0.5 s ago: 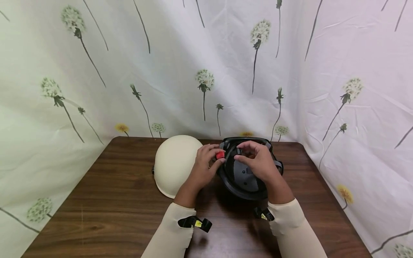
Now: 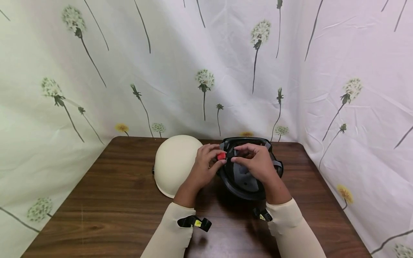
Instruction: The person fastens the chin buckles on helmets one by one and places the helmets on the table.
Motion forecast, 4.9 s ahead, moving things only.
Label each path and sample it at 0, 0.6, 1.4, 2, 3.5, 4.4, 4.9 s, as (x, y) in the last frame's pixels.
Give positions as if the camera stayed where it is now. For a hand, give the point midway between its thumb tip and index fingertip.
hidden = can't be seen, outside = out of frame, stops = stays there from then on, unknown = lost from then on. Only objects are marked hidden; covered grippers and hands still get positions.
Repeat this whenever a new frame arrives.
right hand: (224, 154) (222, 157) (223, 157) (223, 159) (223, 159) (236, 153) (241, 150)

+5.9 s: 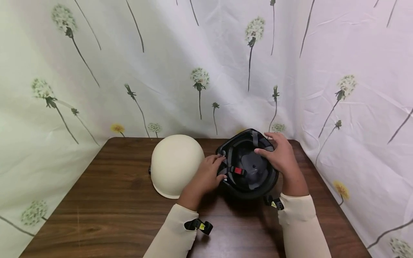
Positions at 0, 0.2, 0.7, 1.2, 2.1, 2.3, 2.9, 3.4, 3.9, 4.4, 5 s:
left hand: (217, 166) (218, 166) (225, 174) (225, 174) (224, 162) (226, 148) (244, 134) (246, 136) (246, 135) (245, 136) (241, 135)
right hand: (253, 142) (250, 141) (243, 145) (242, 141) unknown

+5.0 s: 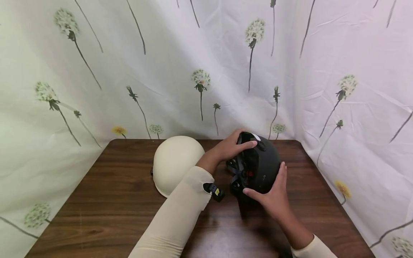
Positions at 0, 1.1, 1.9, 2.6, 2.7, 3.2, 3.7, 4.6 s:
black helmet: (256, 166) (259, 166) (254, 167) (251, 170) (250, 171) (240, 175) (240, 173) (239, 171)
left hand: (243, 135) (233, 139) (229, 148) stops
right hand: (257, 173) (252, 178) (244, 181) (238, 185) (238, 186) (237, 184) (237, 184) (236, 180)

